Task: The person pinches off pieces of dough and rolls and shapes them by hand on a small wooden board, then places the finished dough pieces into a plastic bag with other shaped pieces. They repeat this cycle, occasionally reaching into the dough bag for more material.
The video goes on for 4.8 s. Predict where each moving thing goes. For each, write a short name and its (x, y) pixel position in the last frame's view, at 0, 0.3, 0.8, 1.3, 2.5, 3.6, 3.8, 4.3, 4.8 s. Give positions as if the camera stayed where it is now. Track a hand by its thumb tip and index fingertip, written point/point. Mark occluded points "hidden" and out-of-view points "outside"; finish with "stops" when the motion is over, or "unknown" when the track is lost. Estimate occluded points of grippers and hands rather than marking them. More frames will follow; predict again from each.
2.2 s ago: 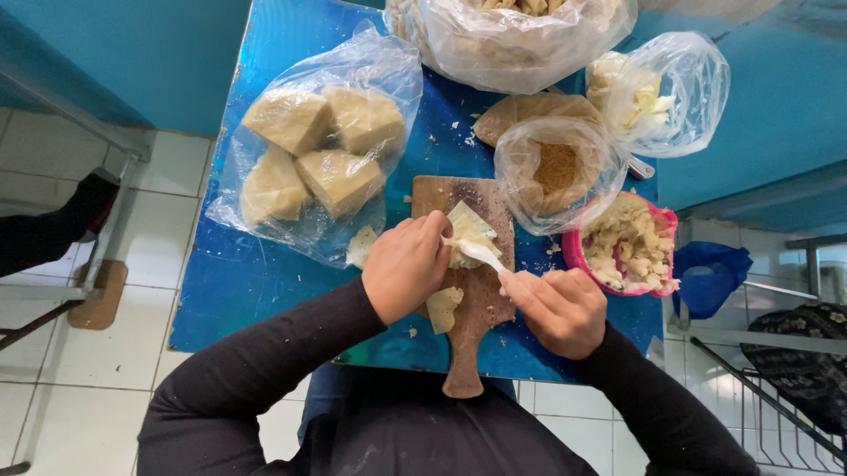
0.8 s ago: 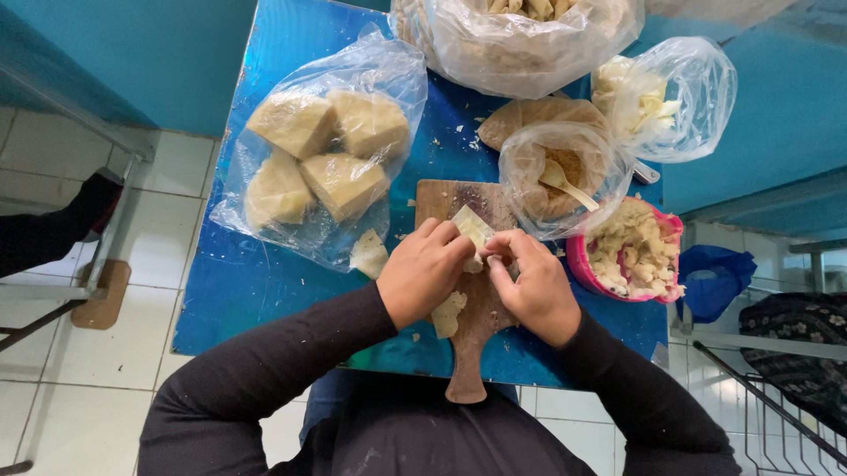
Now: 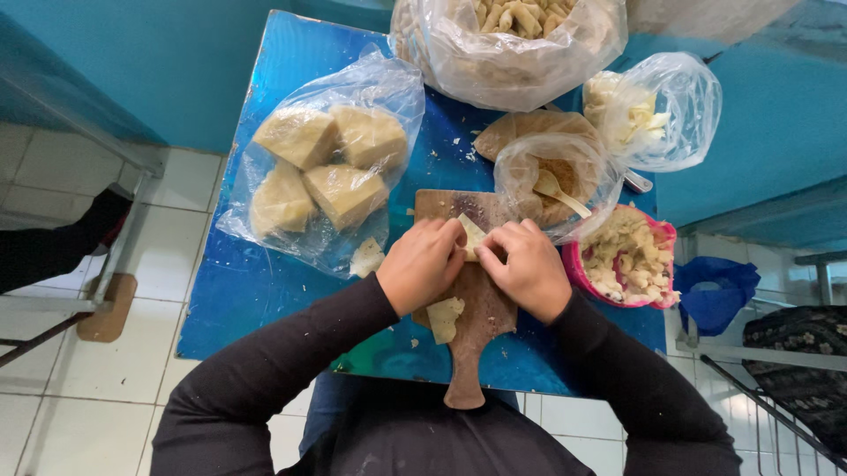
thin dough wrapper: (471, 235) (469, 233) (469, 235) (469, 234) (467, 230) (463, 222) (466, 216) (617, 7) hidden
torn dough wrapper scrap: (445, 319) (445, 319) (445, 319) (445, 319) (445, 319) (445, 319) (445, 319) (445, 319) (469, 307)
left hand: (461, 251)/(457, 244) (463, 262)/(458, 254) (458, 248)/(458, 248) (458, 248)/(458, 248) (459, 255)/(457, 247) (447, 227)/(444, 220) (451, 240)/(441, 227) (453, 238)/(441, 233) (466, 298)/(465, 291)
right hand: (481, 251)/(488, 248) (483, 267)/(479, 254) (479, 255)/(479, 250) (477, 264)/(479, 251) (480, 257)/(475, 246) (486, 248)/(470, 223) (477, 224)/(476, 210) (588, 34)/outside (501, 230)/(500, 219)

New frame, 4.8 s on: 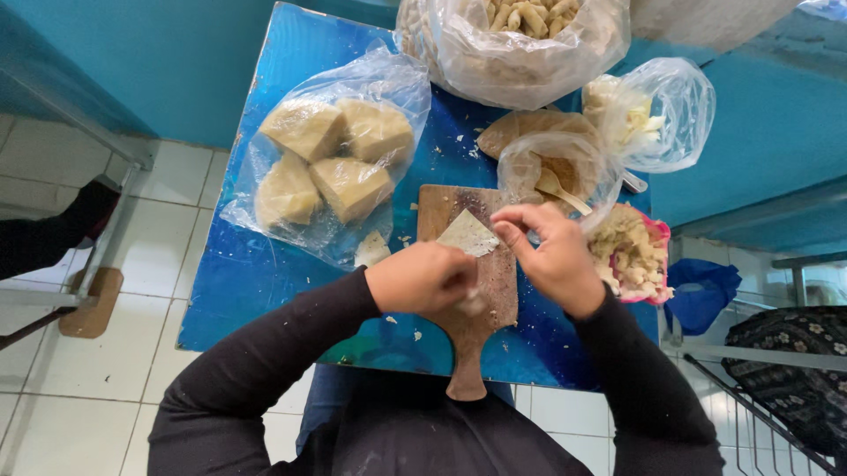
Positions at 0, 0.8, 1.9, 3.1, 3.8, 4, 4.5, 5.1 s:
white plastic spoon: (562, 192) (562, 192) (562, 192) (560, 172) (573, 198) (516, 226) (491, 241) (518, 219)
torn dough wrapper scrap: (471, 301) (465, 246) hidden hidden hidden hidden hidden hidden
left hand: (465, 294)/(464, 287) (471, 240)/(463, 243) (467, 261)/(460, 245) (457, 241)/(457, 236) (447, 231)/(439, 225) (444, 237)/(427, 229) (453, 237)/(443, 230) (462, 240)/(471, 216)
right hand: (502, 227)/(501, 216) (480, 251)/(477, 241) (468, 242)/(488, 226) (575, 175)/(577, 165) (619, 197)/(608, 193) (560, 225)/(550, 221) (534, 278)/(510, 260) (493, 244)/(495, 232)

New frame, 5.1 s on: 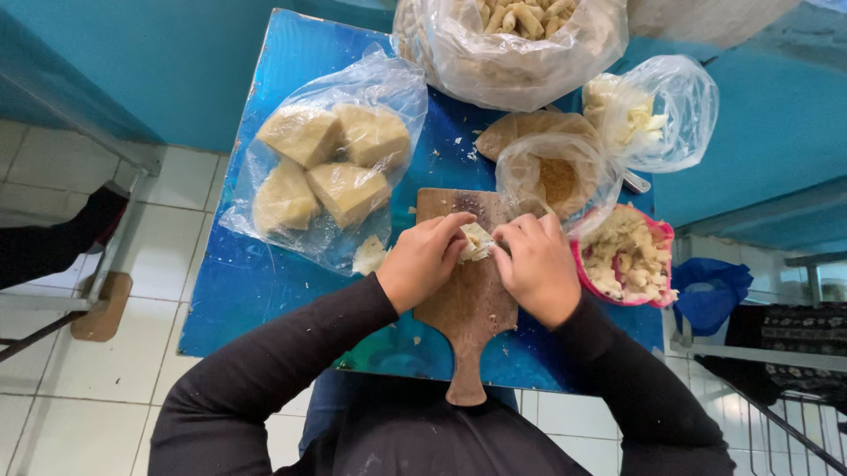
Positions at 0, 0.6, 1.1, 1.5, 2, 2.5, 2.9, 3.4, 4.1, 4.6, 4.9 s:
white plastic spoon: (517, 222) (543, 201) stops
thin dough wrapper: (475, 242) (471, 237) (467, 232) (472, 226) (471, 223) (470, 225) (468, 228) (470, 222) (467, 187) hidden hidden
ragged thin dough wrapper: (369, 255) (369, 255) (369, 255) (369, 255) (369, 255) (369, 255) (369, 255) (369, 255) (381, 261) stops
left hand: (463, 243)/(471, 219) (460, 252)/(471, 236) (462, 269)/(459, 243) (462, 239)/(459, 234) (454, 239)/(458, 232) (460, 227)/(458, 219) (455, 234)/(460, 227) (450, 230)/(452, 225) (362, 255)/(375, 241) (384, 267)/(374, 254) (381, 269)/(382, 265)
right hand: (494, 246)/(495, 234) (496, 247)/(490, 231) (481, 251)/(481, 244) (478, 243)/(483, 239) (490, 239)/(475, 228) (476, 229)/(482, 223) (478, 232)/(476, 227) (478, 224)/(476, 218) (470, 191)/(475, 185) unknown

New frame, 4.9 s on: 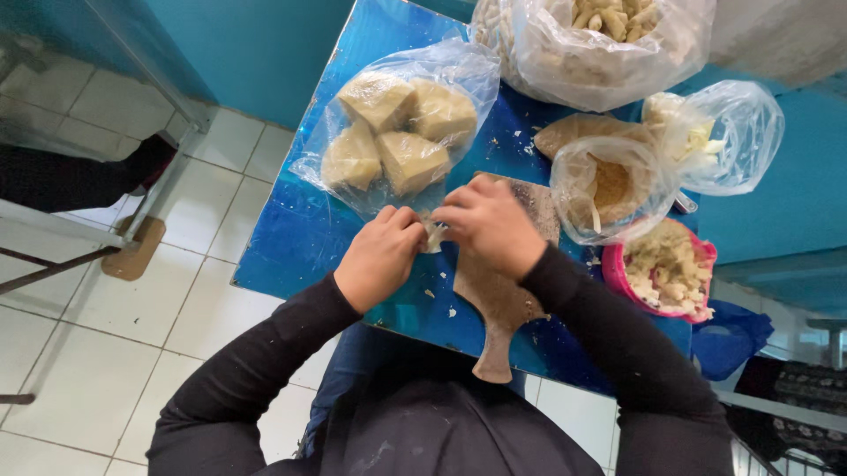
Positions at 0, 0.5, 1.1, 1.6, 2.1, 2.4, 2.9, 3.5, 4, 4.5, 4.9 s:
ragged thin dough wrapper: (431, 234) (455, 224) (521, 265) (492, 250) (489, 250) (492, 252) (497, 257) stops
left hand: (418, 247)/(420, 243) (431, 212)/(443, 214) (515, 257)/(514, 253) (475, 244)/(467, 233) (479, 249)/(482, 233) (484, 242)/(481, 234) (482, 253)/(483, 247) (487, 252)/(484, 244) (473, 249)/(466, 233) (478, 265)/(475, 252) (477, 259)/(476, 255)
right hand: (450, 227)/(443, 216) (507, 204)/(489, 202) (569, 243)/(562, 234) (518, 261)/(517, 252) (497, 250)/(495, 244) (502, 251)/(507, 241) (600, 286)/(620, 264) (627, 329)/(655, 317) (566, 303)/(548, 265) (532, 266)/(506, 225) (521, 268)/(506, 233)

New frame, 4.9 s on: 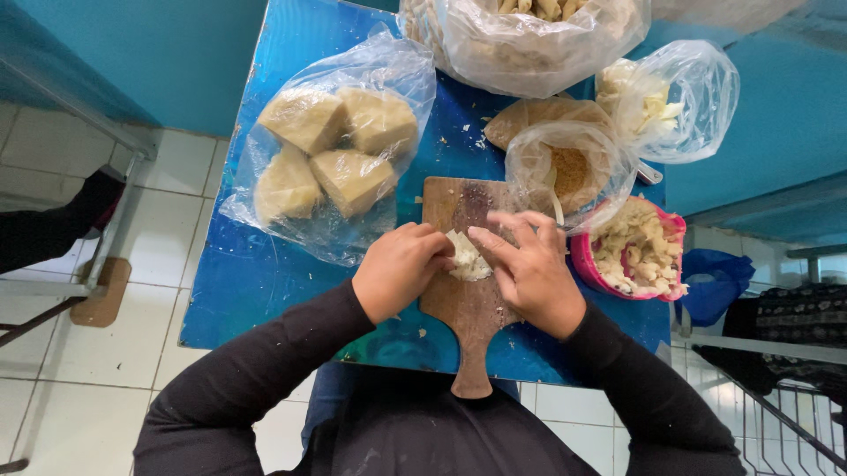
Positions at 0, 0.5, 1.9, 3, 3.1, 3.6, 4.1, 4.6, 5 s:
white plastic spoon: (553, 194) (553, 194) (553, 194) (553, 194) (553, 194) (575, 152) (567, 150) (578, 162) (592, 167)
left hand: (448, 262)/(445, 258) (445, 267)/(445, 261) (448, 281)/(459, 270) (449, 255)/(432, 249) (448, 254)/(430, 247) (443, 267)/(430, 258) (452, 266)/(442, 251) stops
right hand: (493, 264)/(473, 232) (489, 263)/(482, 226) (505, 259)/(470, 231) (555, 236)/(572, 208) (555, 223)/(568, 202) (595, 177)/(586, 156) (579, 156)/(578, 149) (599, 158)/(601, 157) (631, 159)/(634, 161)

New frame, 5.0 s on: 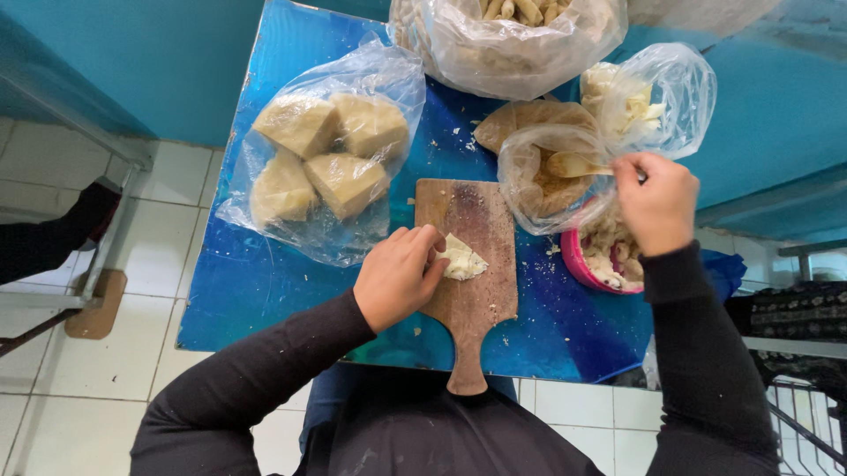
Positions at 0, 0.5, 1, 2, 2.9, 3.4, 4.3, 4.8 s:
white plastic spoon: (580, 167) (581, 175) (571, 177) (477, 268) (571, 185) stops
left hand: (445, 262)/(437, 249) (444, 261)/(438, 249) (445, 264)/(439, 250) (440, 263)/(440, 241) (447, 267)/(456, 243) (449, 269)/(457, 249) (441, 276)/(450, 266) (446, 258)/(444, 253)
right hand: (618, 159)/(621, 160) (622, 170)/(620, 170) (609, 171)/(607, 171) (527, 301)/(502, 278) (482, 266)/(486, 256) (484, 261)/(484, 250) (483, 285)/(465, 261) (467, 257)/(470, 253)

